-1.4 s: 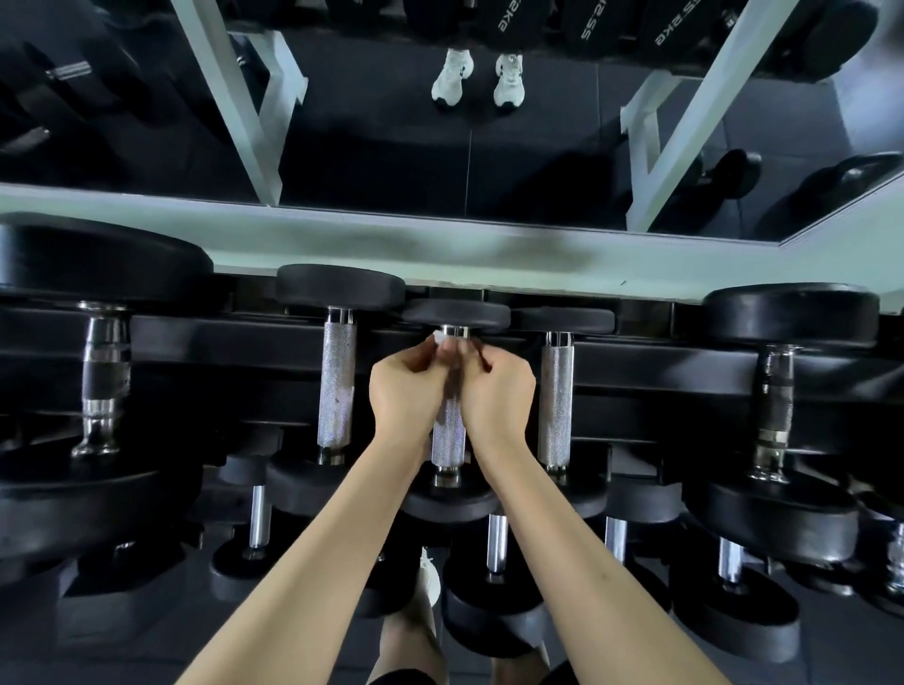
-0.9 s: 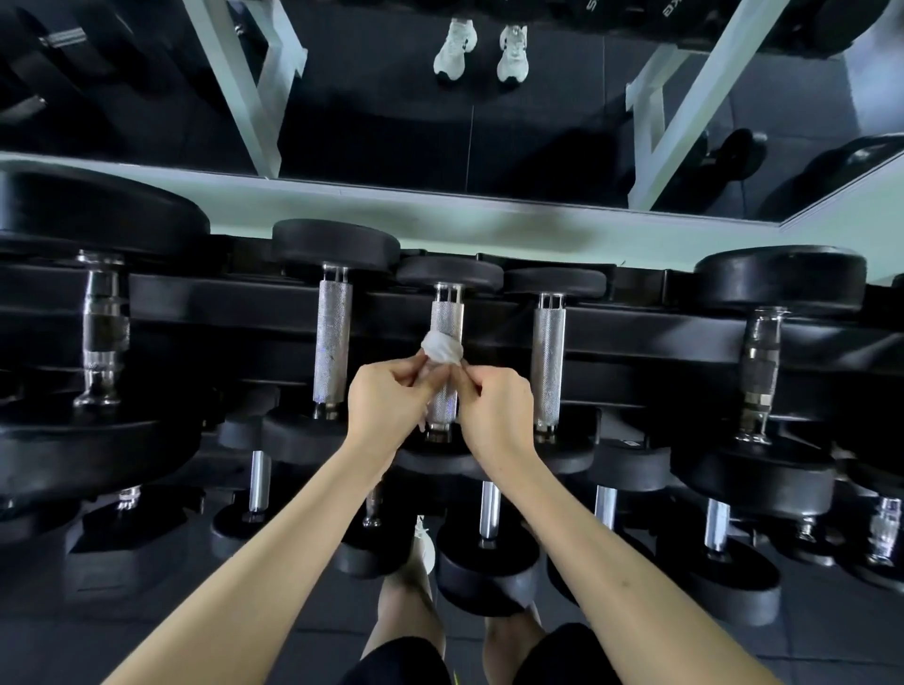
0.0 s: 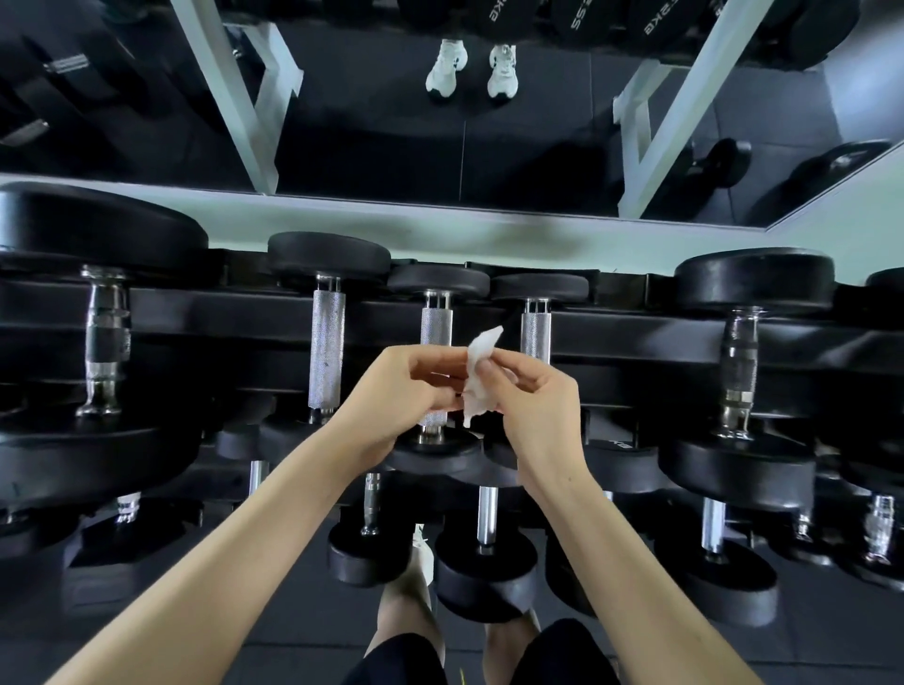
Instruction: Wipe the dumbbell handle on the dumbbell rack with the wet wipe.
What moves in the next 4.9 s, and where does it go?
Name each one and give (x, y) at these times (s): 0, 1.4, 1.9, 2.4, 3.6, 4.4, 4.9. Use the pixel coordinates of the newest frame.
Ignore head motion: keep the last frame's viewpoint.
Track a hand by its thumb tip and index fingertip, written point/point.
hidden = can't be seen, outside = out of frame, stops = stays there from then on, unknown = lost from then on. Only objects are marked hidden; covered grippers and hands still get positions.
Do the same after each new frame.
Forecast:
white wet wipe: (480, 373) (444, 318) (449, 335) (442, 398) (431, 345) (429, 319) (428, 334)
left hand: (455, 401)/(496, 361) (393, 381)/(428, 325) (391, 382)/(432, 329) (402, 380)/(435, 328) (439, 344)/(422, 338) (440, 313)/(438, 315) (444, 340)/(443, 343)
right hand: (480, 358)/(470, 347) (441, 305)/(431, 306) (445, 328)/(439, 324) (442, 398)/(445, 383) (450, 358)/(454, 360) (447, 318)/(447, 331) (445, 337)/(446, 349)

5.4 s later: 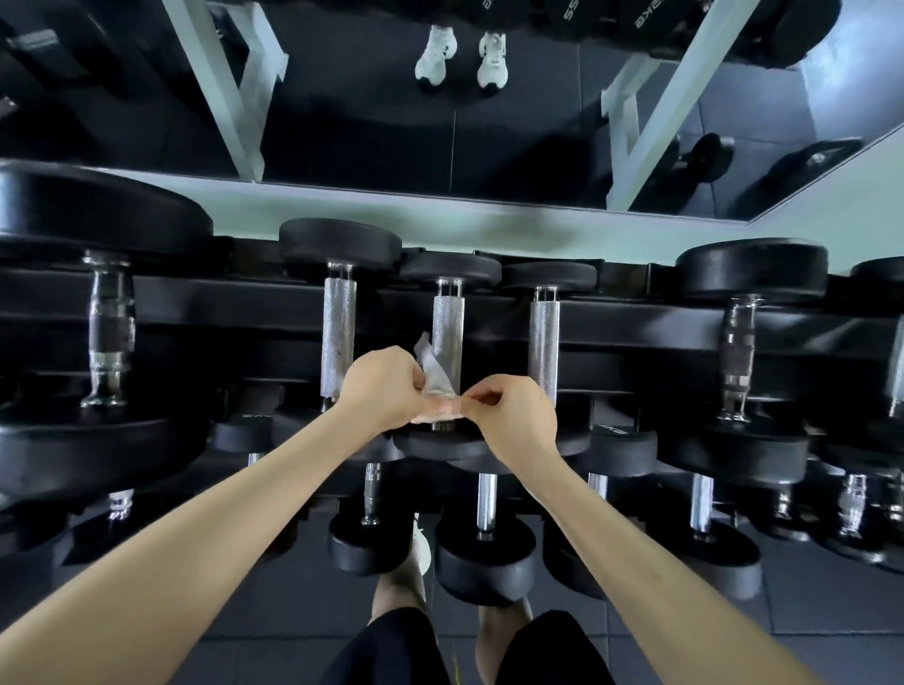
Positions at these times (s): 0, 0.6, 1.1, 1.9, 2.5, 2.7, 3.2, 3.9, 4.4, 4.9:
white wet wipe: (434, 381) (496, 361) (452, 345) (500, 325) (455, 360) (460, 326) (465, 402) (562, 321) (554, 376) (540, 315)
left hand: (464, 400)/(401, 397) (444, 302)/(419, 293) (463, 256)/(428, 268) (474, 261)/(451, 243) (474, 260)/(450, 268) (474, 260)/(451, 276) (476, 261)/(463, 267) (560, 284)/(559, 250) (559, 286)/(557, 253) (539, 290)/(538, 293)
right hand: (455, 395)/(458, 399) (505, 362)/(502, 344) (437, 337)/(436, 332) (500, 320)/(499, 318) (463, 360)/(455, 346) (462, 307)/(455, 306) (462, 400)/(454, 395) (556, 324)/(554, 317) (562, 375)/(552, 377) (568, 342)/(537, 314)

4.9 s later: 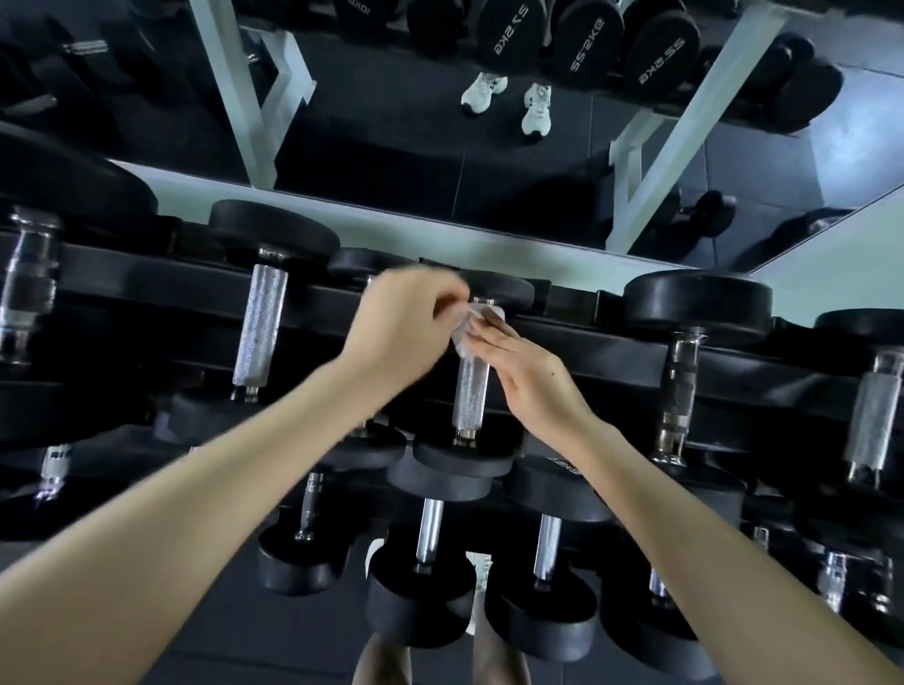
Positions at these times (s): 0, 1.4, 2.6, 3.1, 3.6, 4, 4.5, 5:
white wet wipe: (473, 326) (478, 323) (466, 371) (466, 398) (493, 384) (494, 365) (485, 349) (487, 346)
left hand: (458, 294)/(461, 299) (464, 333)/(470, 325) (480, 264)/(487, 259) stops
right hand: (500, 357)/(470, 324) (483, 331)/(483, 319) (467, 382)/(462, 396) (461, 419)/(479, 449) (505, 373)/(484, 353) (487, 357)/(491, 337) (489, 363)/(487, 315) (499, 368)/(478, 319)

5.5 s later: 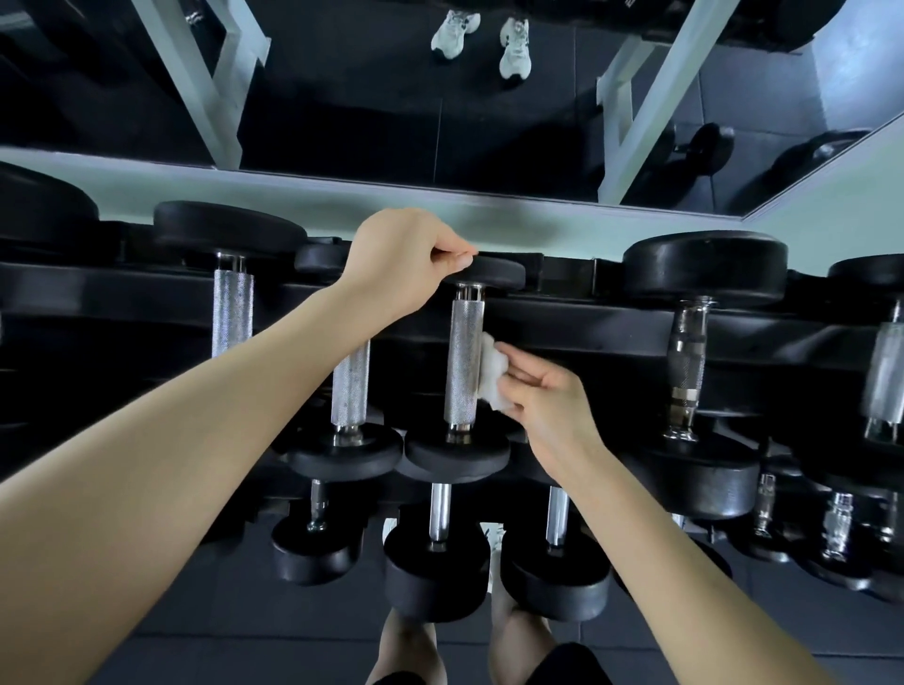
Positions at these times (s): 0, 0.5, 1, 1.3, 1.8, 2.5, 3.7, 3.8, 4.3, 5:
white wet wipe: (492, 374) (466, 311) (455, 340) (455, 372) (461, 398) (462, 364) (705, 377) (706, 374) (682, 373) (683, 345)
left hand: (463, 245)/(472, 245) (444, 249)/(468, 239) (357, 281)/(394, 262) (338, 301)/(370, 277) (325, 311)/(346, 293) (361, 325)/(389, 310) (704, 392)/(703, 382) (699, 391)/(700, 385) (687, 354)/(671, 353) (684, 323)/(671, 321)
right hand: (495, 380)/(489, 343) (496, 368)/(450, 342) (472, 397)/(452, 376) (447, 360)/(459, 352) (451, 380)/(483, 373) (478, 381)/(466, 379) (711, 424)/(668, 397) (724, 419)/(690, 393) (710, 377)/(698, 371) (687, 329)/(700, 344)

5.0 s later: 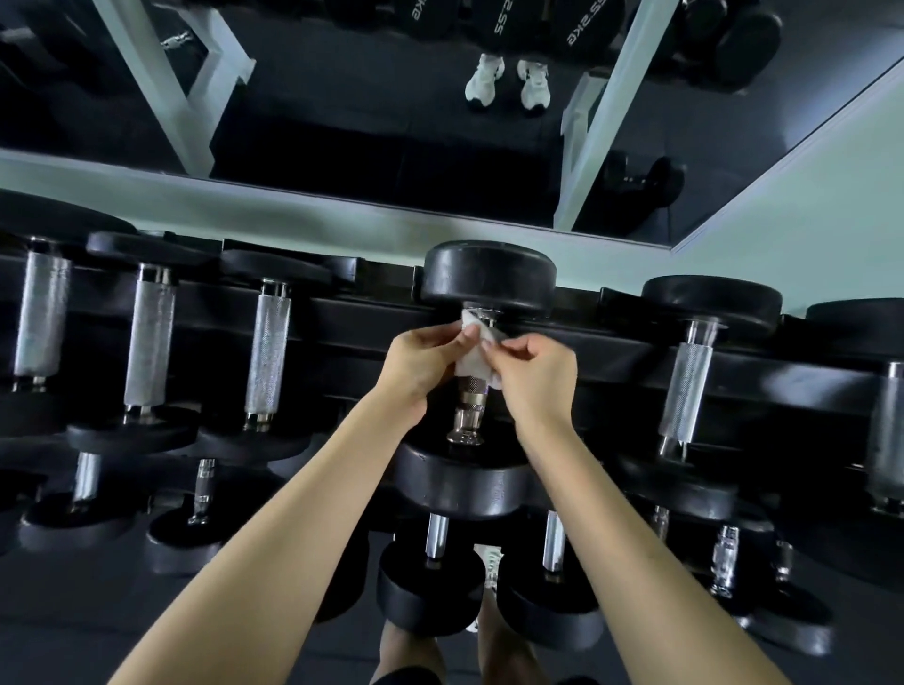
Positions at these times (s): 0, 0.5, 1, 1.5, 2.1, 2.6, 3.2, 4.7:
white wet wipe: (477, 350) (480, 344) (478, 376) (478, 367) (480, 382) (505, 361) (490, 369) (475, 371)
left hand: (478, 328)/(475, 328) (482, 323)/(480, 326) (477, 358)/(477, 356) (482, 382)/(467, 337) (467, 387)/(475, 366) (423, 307)/(444, 298) (484, 249)/(443, 246) (482, 248)/(442, 241)
right hand: (480, 334)/(489, 350) (483, 320)/(496, 330) (476, 357)/(487, 364) (475, 364)/(487, 382) (498, 386)/(506, 374) (509, 349)/(500, 344) (477, 369)/(483, 366) (474, 370)/(476, 377)

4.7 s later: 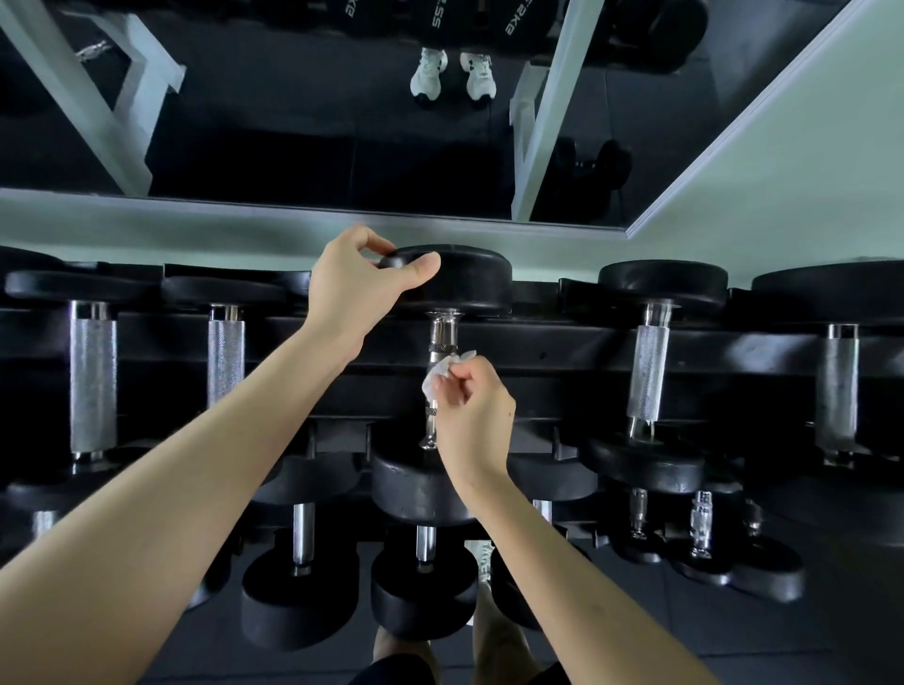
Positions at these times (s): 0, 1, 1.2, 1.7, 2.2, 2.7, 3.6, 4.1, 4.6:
white wet wipe: (442, 376) (449, 392) (446, 391) (442, 343) (444, 364) (454, 369) (452, 384) (445, 396) (448, 393)
left hand: (436, 251)/(395, 248) (444, 256)/(396, 249) (459, 266)/(395, 248) (419, 270)/(380, 257) (430, 266)/(383, 255) (409, 343)/(414, 344) (368, 342)/(376, 337) (346, 330)/(354, 325) (349, 328)/(358, 322)
right hand: (442, 374)/(443, 381) (439, 378)/(458, 383) (436, 369)/(459, 377) (438, 325)/(444, 331) (441, 366)/(444, 361) (483, 368)/(480, 364) (441, 381)/(436, 392) (438, 397)/(433, 392) (434, 398)/(427, 388)

